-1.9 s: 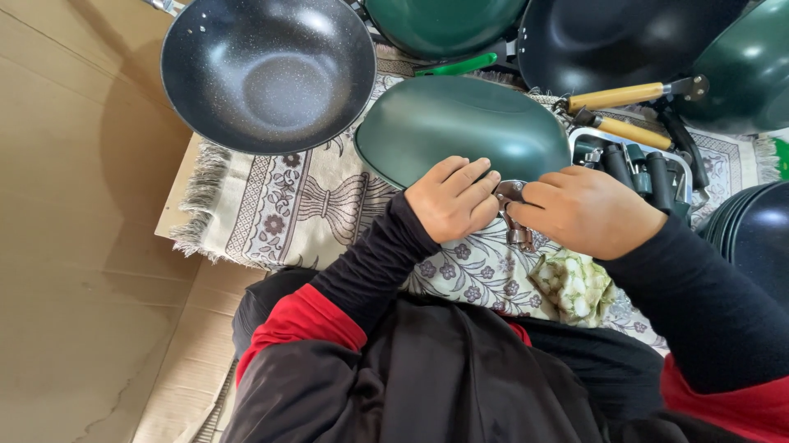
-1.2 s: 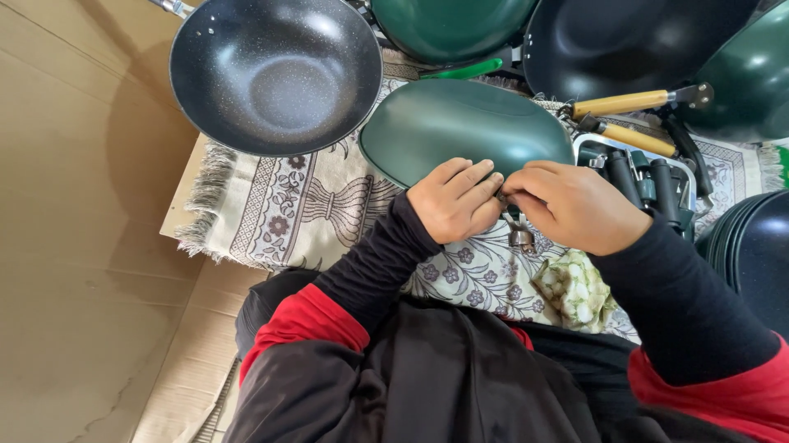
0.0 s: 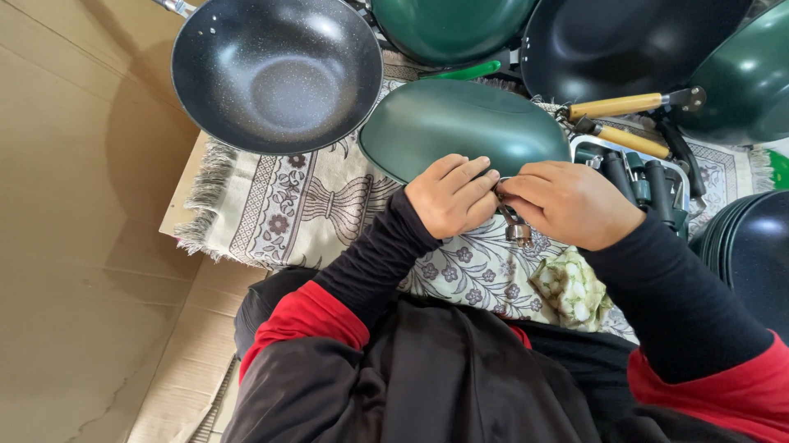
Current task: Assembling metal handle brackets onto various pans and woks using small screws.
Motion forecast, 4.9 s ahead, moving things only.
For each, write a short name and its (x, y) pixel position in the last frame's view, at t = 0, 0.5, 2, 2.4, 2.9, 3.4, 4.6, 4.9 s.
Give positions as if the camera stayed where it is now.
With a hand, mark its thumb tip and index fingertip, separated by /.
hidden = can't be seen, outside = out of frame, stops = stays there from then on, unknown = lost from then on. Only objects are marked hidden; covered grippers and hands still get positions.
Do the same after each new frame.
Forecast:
dark green wok: (465, 130) (463, 130) (467, 134) (467, 133) (468, 133) (469, 133) (526, 159) (524, 160)
metal handle bracket: (512, 215) (512, 217) (513, 217) (512, 217) (512, 220) (513, 223) (531, 244) (532, 245)
left hand: (500, 198)/(492, 191) (499, 199)/(487, 195) (501, 200)/(485, 197) (502, 199)/(485, 199) (501, 201)/(487, 198) (502, 201)/(488, 200) (511, 214)/(539, 214) (511, 213)/(540, 216)
right hand: (510, 197)/(504, 190) (504, 197)/(510, 187) (509, 200)/(508, 200) (509, 198)/(503, 195) (506, 200)/(502, 197) (506, 200)/(503, 198) (654, 290)/(646, 284) (648, 305)/(641, 312)

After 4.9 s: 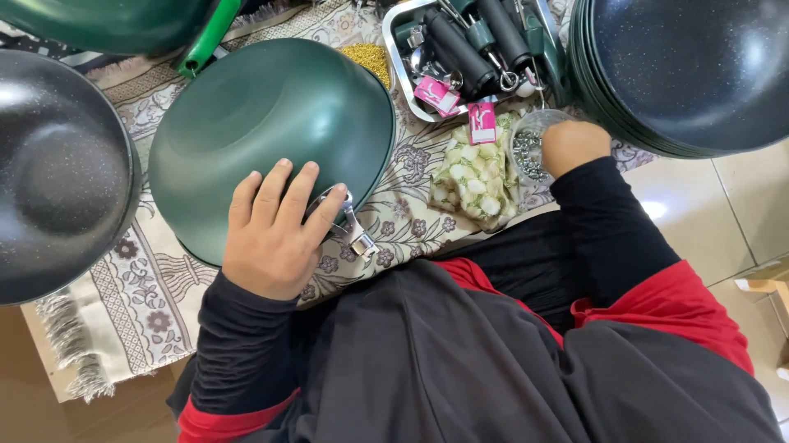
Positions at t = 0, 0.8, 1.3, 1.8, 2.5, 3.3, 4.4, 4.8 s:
dark green wok: (271, 145) (266, 142) (249, 145) (250, 152) (251, 150) (249, 149) (245, 146) (241, 144)
metal handle bracket: (350, 225) (349, 222) (340, 220) (343, 224) (338, 225) (339, 219) (327, 220) (326, 219)
left hand: (304, 210)/(338, 189) (304, 208)/(337, 187) (319, 206)/(331, 192) (318, 208)/(326, 195) (329, 219)/(329, 212) (310, 223)/(315, 198) (295, 226)/(305, 195) (290, 224)/(301, 195)
right hand: (562, 148)/(561, 158) (536, 154)/(524, 149) (542, 152)/(545, 154) (379, 192)/(370, 185) (335, 196)/(340, 198) (375, 254)/(346, 206) (363, 250)/(336, 212) (361, 246)/(336, 210)

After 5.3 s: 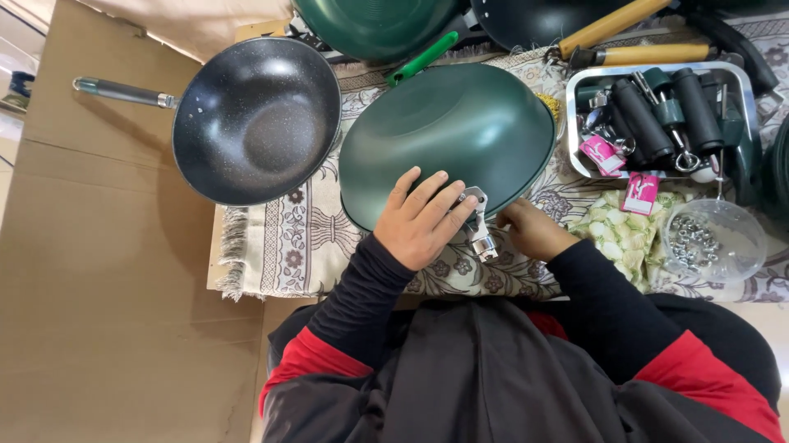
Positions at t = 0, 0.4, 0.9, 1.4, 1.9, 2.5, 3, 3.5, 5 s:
metal handle bracket: (480, 224) (483, 225) (487, 225) (487, 220) (485, 220) (484, 220) (486, 222) (490, 222) (449, 195)
left hand: (462, 213)/(478, 195) (466, 211)/(477, 200) (472, 213)/(481, 202) (468, 211)/(481, 196) (463, 208)/(480, 197) (462, 208)/(478, 195) (464, 212)/(482, 197) (469, 213)/(485, 200) (441, 174)/(444, 168)
right hand: (514, 220)/(499, 218) (499, 216)/(503, 220) (488, 207)/(496, 210) (475, 202)/(480, 203) (476, 194)/(479, 194) (474, 199)/(472, 195) (470, 200)/(465, 196) (485, 205)/(475, 195) (469, 179)/(474, 198)

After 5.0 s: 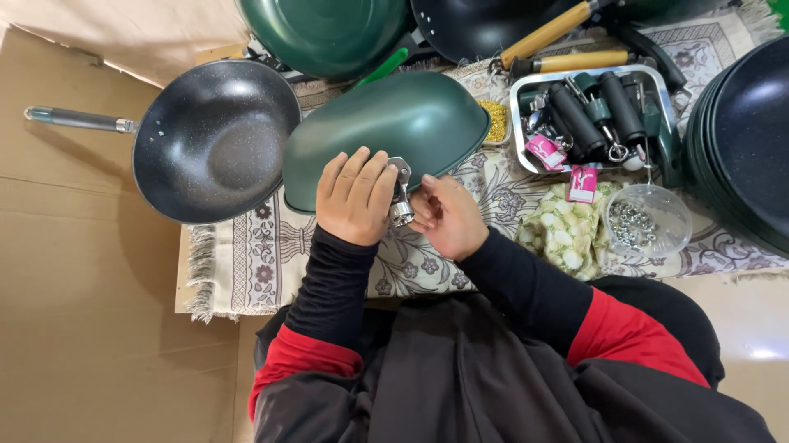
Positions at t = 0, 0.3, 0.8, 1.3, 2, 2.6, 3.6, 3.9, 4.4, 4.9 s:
dark green wok: (385, 135) (387, 134) (406, 130) (423, 124) (416, 124) (413, 125) (409, 125) (405, 125) (400, 123) (390, 129)
left hand: (390, 172)/(394, 168) (394, 176)/(396, 167) (401, 194)/(397, 172) (412, 162)/(396, 170) (406, 162)/(393, 170) (405, 159)/(398, 170) (404, 188)/(400, 168) (399, 180)/(400, 168) (405, 192)/(396, 166) (399, 173)/(395, 178)
right hand: (423, 180)/(429, 196) (429, 184)/(422, 201) (624, 189)/(622, 169) (625, 238)/(615, 223) (655, 220)/(641, 225) (657, 216)/(636, 210) (624, 223)/(620, 220) (615, 217)/(612, 214) (631, 216)/(629, 214) (629, 228)/(625, 223)

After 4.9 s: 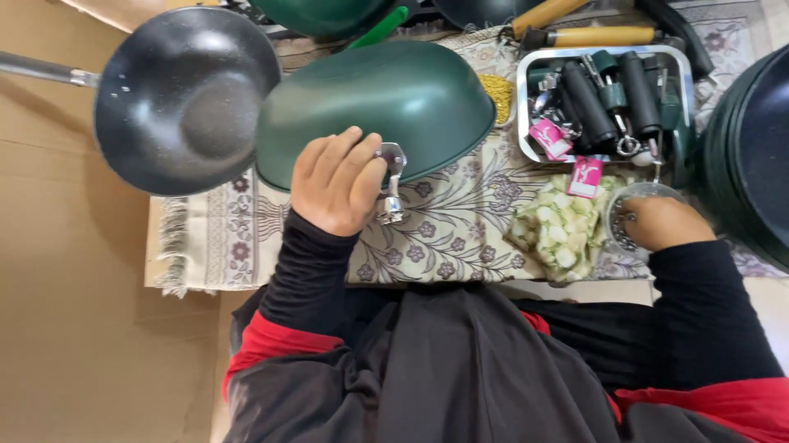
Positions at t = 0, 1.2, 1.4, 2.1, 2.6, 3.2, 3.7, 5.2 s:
dark green wok: (375, 110) (383, 106) (368, 107) (321, 134) (292, 134) (294, 131) (299, 129) (300, 130)
metal handle bracket: (392, 182) (395, 181) (391, 183) (382, 194) (366, 191) (370, 193) (379, 196) (380, 199)
left hand: (383, 162)/(378, 167) (384, 162)/(386, 160) (382, 170)/(377, 165) (377, 168)/(371, 181) (357, 181)/(361, 176) (358, 180)/(363, 173) (370, 177)/(370, 173) (369, 177)/(373, 169)
right hand: (628, 224)/(623, 218) (618, 217)/(622, 218) (619, 221)/(624, 221) (539, 186)/(534, 185) (398, 158)/(397, 158) (394, 165)/(394, 163) (396, 160)/(394, 162) (404, 158)/(411, 157)

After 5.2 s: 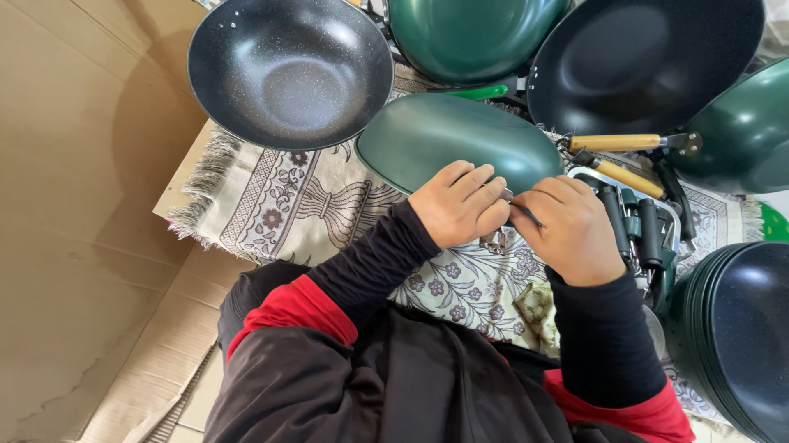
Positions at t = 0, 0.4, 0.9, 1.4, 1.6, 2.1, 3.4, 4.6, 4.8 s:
metal handle bracket: (499, 228) (498, 227) (499, 229) (499, 231) (498, 231) (498, 232) (496, 236) (497, 239) (495, 243)

